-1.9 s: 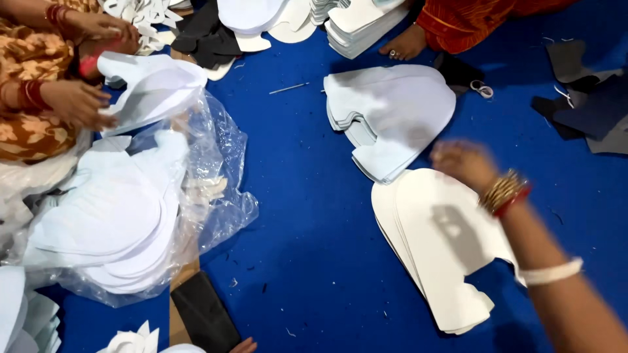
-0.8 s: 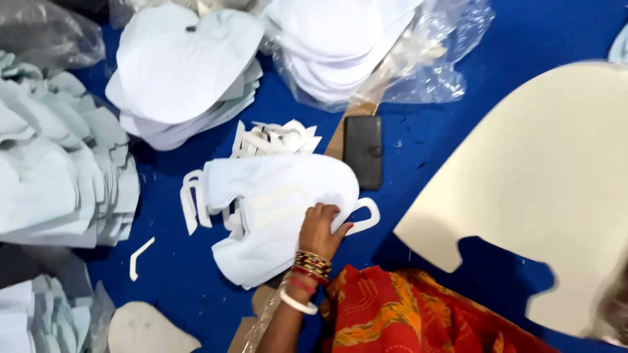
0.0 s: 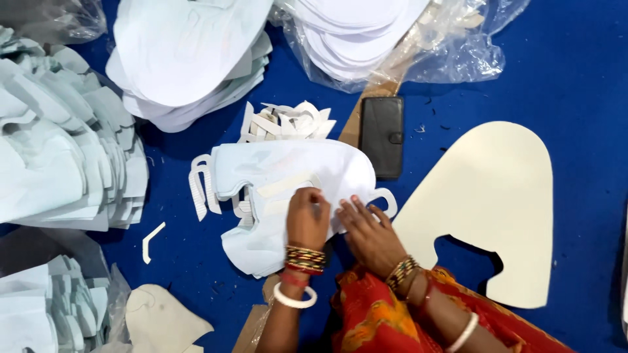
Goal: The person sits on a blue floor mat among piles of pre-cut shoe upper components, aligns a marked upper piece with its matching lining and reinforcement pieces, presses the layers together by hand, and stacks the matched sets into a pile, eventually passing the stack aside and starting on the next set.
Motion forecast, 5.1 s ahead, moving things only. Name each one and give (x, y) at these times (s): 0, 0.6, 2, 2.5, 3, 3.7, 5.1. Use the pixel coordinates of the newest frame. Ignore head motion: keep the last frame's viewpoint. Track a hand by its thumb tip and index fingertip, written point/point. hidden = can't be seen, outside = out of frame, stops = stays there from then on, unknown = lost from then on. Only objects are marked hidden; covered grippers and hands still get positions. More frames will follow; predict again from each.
white and teal shoe upper with orange marks: (289, 191) (394, 210) (555, 231) (520, 207) (513, 174) (509, 176) (510, 183)
left hand: (322, 199)/(319, 198) (309, 322)/(307, 309) (462, 179)/(445, 108) (439, 192)/(444, 178) (453, 193)/(442, 154) (447, 197)/(431, 158) (439, 215)/(440, 186)
right hand: (355, 236)/(348, 214) (395, 219)/(391, 178) (577, 292)/(570, 246) (547, 250)/(559, 227) (524, 217)/(551, 199) (519, 217)/(547, 200) (519, 273)/(523, 256)

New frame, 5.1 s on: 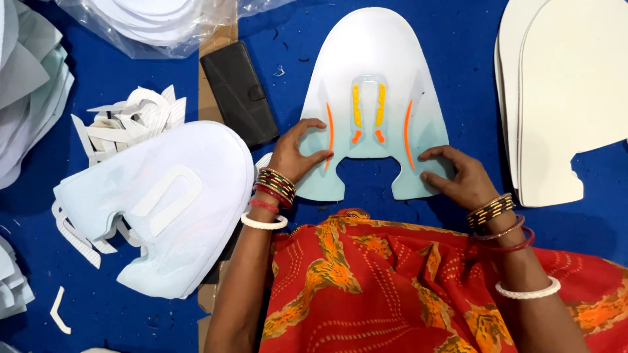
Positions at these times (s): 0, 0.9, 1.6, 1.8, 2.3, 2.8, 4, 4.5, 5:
white and teal shoe upper with orange marks: (371, 101) (372, 93) (379, 81) (379, 81) (379, 81) (379, 81) (379, 81) hidden hidden
cream lining piece: (574, 88) (574, 88) (574, 88) (574, 88) (574, 88) outside (510, 121) (392, 71) (379, 96)
left hand: (332, 157)/(322, 127) (325, 166)/(317, 146) (361, 130)/(349, 91) (363, 131)/(335, 92) (362, 134)/(322, 91) (373, 132)/(338, 84) (405, 147)/(414, 113) (353, 109)/(311, 66) (353, 142)/(313, 112)
right hand: (423, 178)/(423, 159) (375, 132)/(380, 95) (391, 93)/(399, 54) (348, 115)/(339, 77) (349, 36)/outside (511, 115)/(559, 94) (487, 190)/(521, 160) (416, 103)/(447, 77) (420, 117)/(431, 83)

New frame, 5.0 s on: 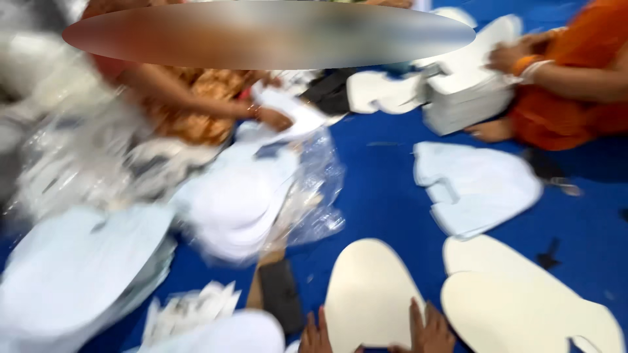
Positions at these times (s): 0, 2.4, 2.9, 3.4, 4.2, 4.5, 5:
cream lining piece: (371, 294) (448, 248) stops
white and teal shoe upper with orange marks: (226, 335) (226, 335) (226, 335) (357, 305) (425, 325) (364, 305) (370, 275)

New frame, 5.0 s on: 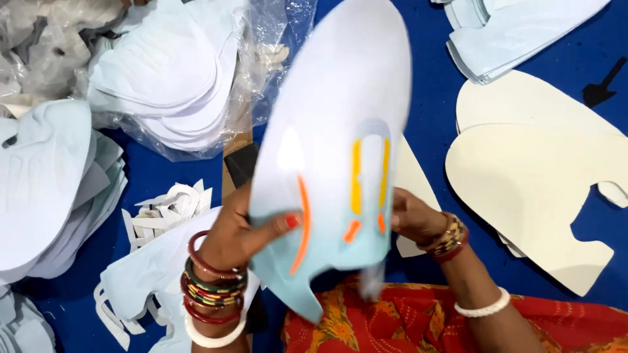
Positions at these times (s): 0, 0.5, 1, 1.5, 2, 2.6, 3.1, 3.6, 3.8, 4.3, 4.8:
white and teal shoe upper with orange marks: (339, 162) (360, 169) (361, 166) (363, 165) (363, 168) (359, 169) (361, 169) (360, 169) (365, 167) (366, 160) (366, 160)
left hand: (297, 225)/(304, 189) (336, 204)/(319, 174) (338, 202)/(320, 175) (339, 201)/(320, 175) (339, 203)/(321, 176) (339, 204)/(318, 177) (340, 204)/(319, 177) (341, 205)/(321, 177) (341, 206)/(312, 164) (325, 235)/(322, 222) (320, 207)/(317, 199)
right hand: (404, 220)/(363, 193) (415, 194)/(425, 172) (412, 193)/(423, 172) (412, 195)/(423, 172) (409, 216)/(432, 171) (410, 231)/(412, 208) (411, 234)/(411, 208) (387, 204)/(393, 183) (346, 194)/(352, 159) (346, 190)/(352, 157) (349, 184)/(351, 152)

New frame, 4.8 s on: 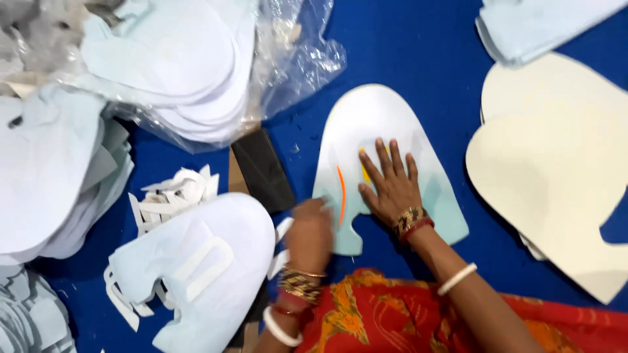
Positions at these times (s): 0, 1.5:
cream lining piece: (549, 181) (552, 152)
left hand: (329, 210)/(326, 202) (366, 182)/(332, 149)
right hand: (361, 185)/(363, 152) (539, 213)/(540, 200)

